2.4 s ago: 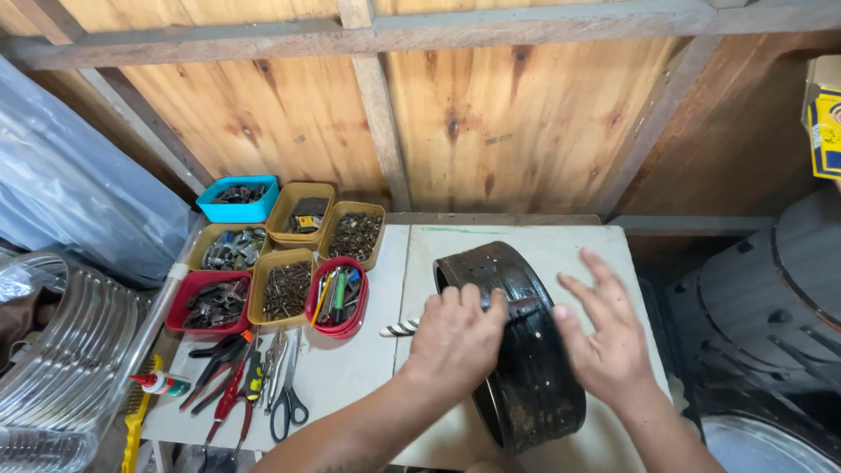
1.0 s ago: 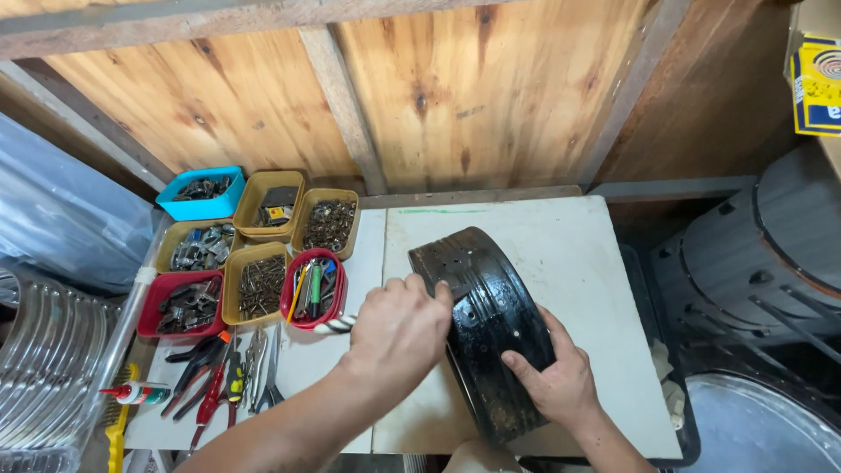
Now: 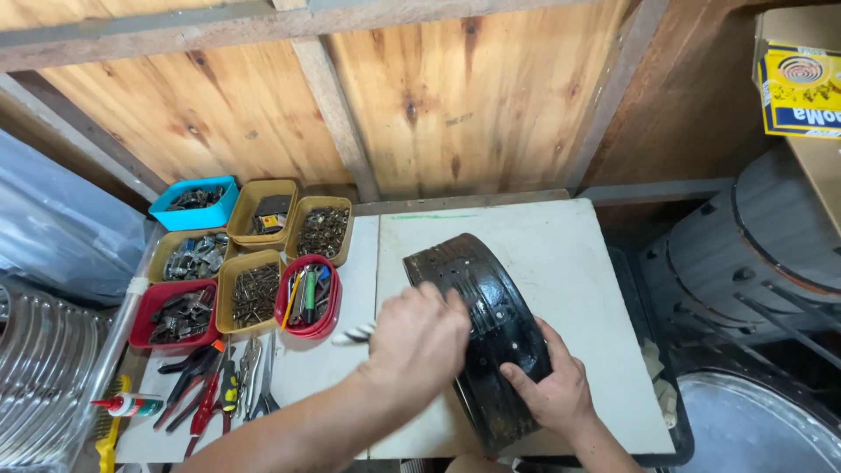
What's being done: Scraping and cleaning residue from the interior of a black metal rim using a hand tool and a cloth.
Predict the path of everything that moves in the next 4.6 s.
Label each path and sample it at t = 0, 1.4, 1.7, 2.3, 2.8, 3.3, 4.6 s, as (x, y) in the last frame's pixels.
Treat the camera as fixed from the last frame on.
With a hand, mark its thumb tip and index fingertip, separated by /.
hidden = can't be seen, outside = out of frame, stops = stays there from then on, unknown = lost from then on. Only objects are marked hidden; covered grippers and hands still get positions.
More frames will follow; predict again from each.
knife with black-and-white striped handle: (414, 326) (417, 336) (431, 347) (437, 330) (427, 307) (447, 336) (425, 312)
left hand: (446, 316)/(434, 320) (455, 349)/(461, 321) (460, 362)/(477, 331) (465, 352)/(479, 316) (455, 297)/(455, 303) (486, 341)/(479, 337) (454, 309)/(460, 290)
right hand: (506, 365)/(535, 319) (513, 377)/(539, 331) (515, 380)/(544, 336) (522, 391)/(549, 346) (522, 396)/(550, 352) (517, 391)/(548, 349) (513, 419)/(541, 378)

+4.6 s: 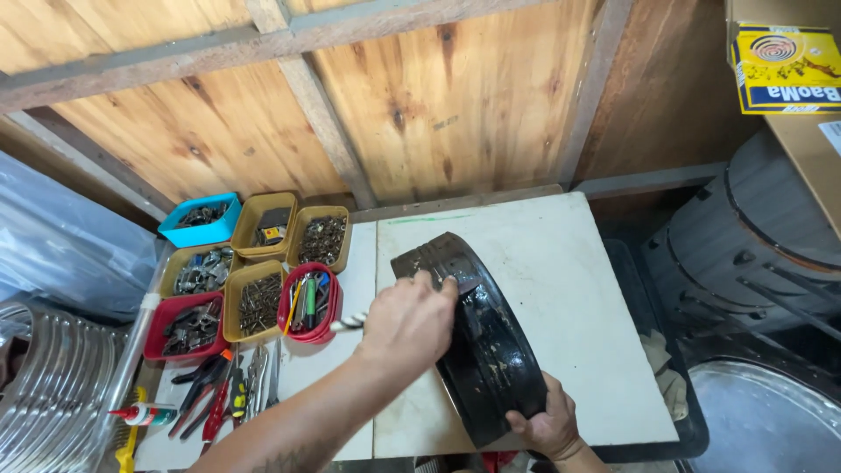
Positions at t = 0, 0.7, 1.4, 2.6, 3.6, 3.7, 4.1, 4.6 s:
knife with black-and-white striped handle: (407, 309) (379, 333) (374, 321) (403, 329) (402, 307) (416, 318) (418, 333) (398, 312)
left hand: (434, 304)/(442, 286) (421, 334)/(420, 314) (409, 312)/(415, 301) (426, 328)/(440, 315) (432, 292)/(433, 277) (453, 314)/(446, 304) (451, 333)/(461, 308) (433, 307)/(434, 289)
right hand: (510, 413)/(537, 371) (514, 410)/(538, 369) (517, 414)/(542, 371) (521, 415)/(547, 375) (494, 378)/(517, 347) (494, 372)/(516, 343) (495, 375)/(514, 344) (500, 396)/(523, 355)

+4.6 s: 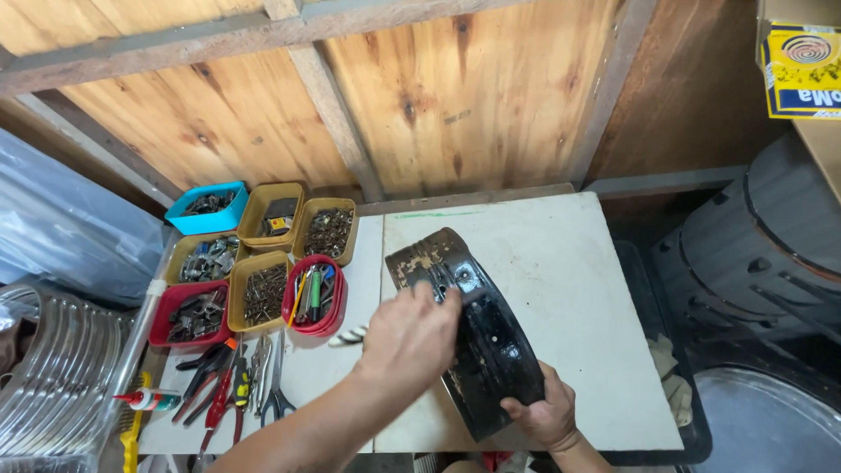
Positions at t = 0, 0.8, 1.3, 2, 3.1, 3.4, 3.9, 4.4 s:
knife with black-and-white striped handle: (406, 314) (413, 326) (407, 320) (409, 322) (396, 338) (388, 347) (397, 364) (399, 359)
left hand: (443, 311)/(444, 292) (455, 323)/(455, 297) (440, 308)/(443, 299) (435, 316)/(445, 292) (425, 335)/(444, 306) (418, 346)/(437, 312) (419, 370)/(449, 331) (433, 357)/(442, 326)
right hand: (506, 401)/(530, 360) (510, 415)/(535, 377) (511, 416)/(536, 379) (501, 373)/(514, 342) (500, 370)/(513, 339) stops

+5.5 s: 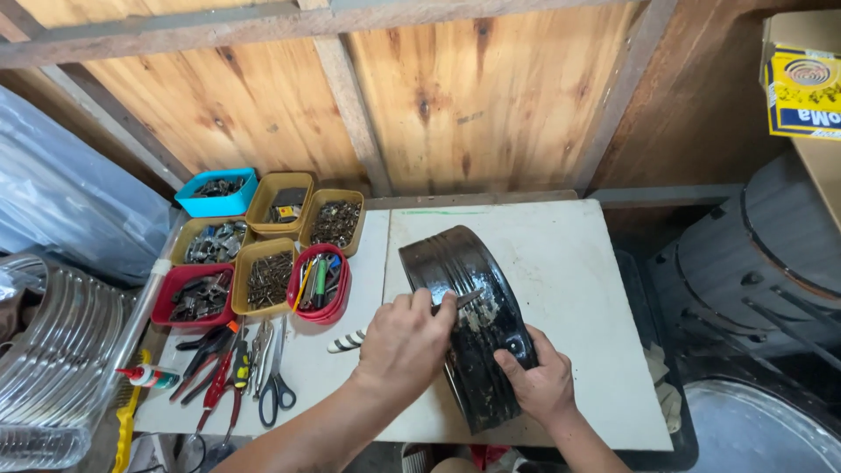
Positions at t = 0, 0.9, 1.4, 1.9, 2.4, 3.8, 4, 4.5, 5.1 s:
knife with black-and-white striped handle: (406, 321) (401, 325) (429, 339) (422, 313) (416, 332) (363, 340) (364, 346) (391, 379) (397, 363)
left hand: (430, 323)/(450, 292) (421, 322)/(447, 292) (456, 349)/(475, 312) (456, 307)/(457, 295) (426, 336)/(463, 307) (388, 344)/(413, 296) (401, 345)/(414, 296) (412, 388)/(439, 355) (402, 371)/(440, 332)
right hand: (500, 353)/(512, 326) (499, 349)/(510, 323) (500, 348)/(513, 325) (498, 350)/(511, 326) (496, 344)/(507, 321) (498, 344)/(509, 319) (501, 349)/(509, 330) (499, 374)/(511, 347) (512, 391)/(515, 385)

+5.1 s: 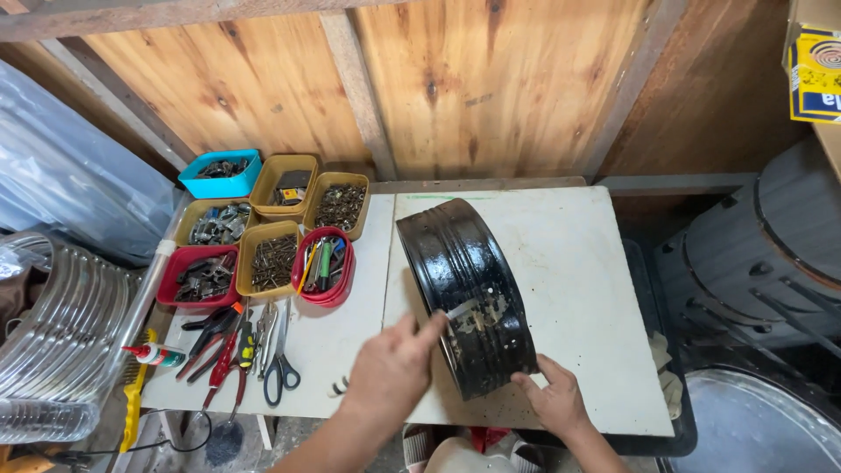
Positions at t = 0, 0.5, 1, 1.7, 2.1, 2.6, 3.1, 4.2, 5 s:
black metal rim: (467, 297) (465, 296) (463, 289) (463, 290) (463, 293) (466, 297) (451, 301) (444, 291) (446, 288)
knife with black-and-white striped handle: (401, 347) (412, 351) (387, 309) (405, 318) (409, 320) (408, 329) (374, 359) (364, 328) (358, 311)
left hand: (405, 355)/(445, 317) (430, 348)/(457, 329) (408, 312)/(431, 281) (419, 323)/(452, 298) (421, 328)/(455, 290) (426, 331)/(448, 297) (399, 353)/(401, 324) (386, 315)/(392, 295) (379, 296)/(383, 279)
right hand: (515, 376)/(518, 371) (506, 384)/(508, 362) (498, 352)/(504, 324) (499, 352)/(503, 325) (501, 358)/(504, 330) (503, 366)/(506, 339) (483, 392)/(491, 362) (482, 327)/(480, 282) (481, 313)/(481, 285)

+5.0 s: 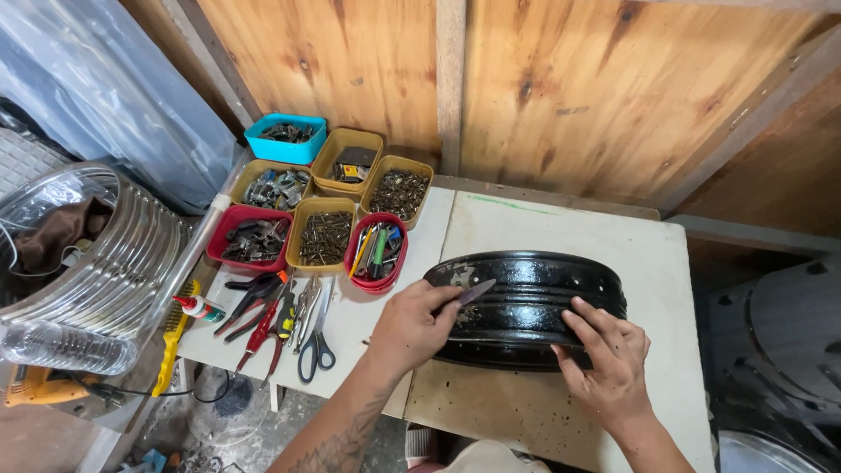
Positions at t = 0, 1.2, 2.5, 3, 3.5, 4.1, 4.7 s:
black metal rim: (523, 310) (551, 334) (548, 341) (549, 346) (544, 346) stops
knife with black-and-white striped handle: (430, 315) (437, 298) (512, 333) (506, 324) (513, 360) (484, 314) (497, 369)
left hand: (457, 306)/(460, 287) (470, 290)/(472, 277) (518, 349)/(576, 319) (530, 327)/(568, 298) (547, 378)/(582, 344) (520, 323)/(541, 291) (527, 395)/(562, 354)
right hand: (556, 344)/(566, 316) (594, 368)/(630, 320) (568, 398)/(594, 374) (567, 413)/(598, 389) (561, 428)/(593, 405) stops

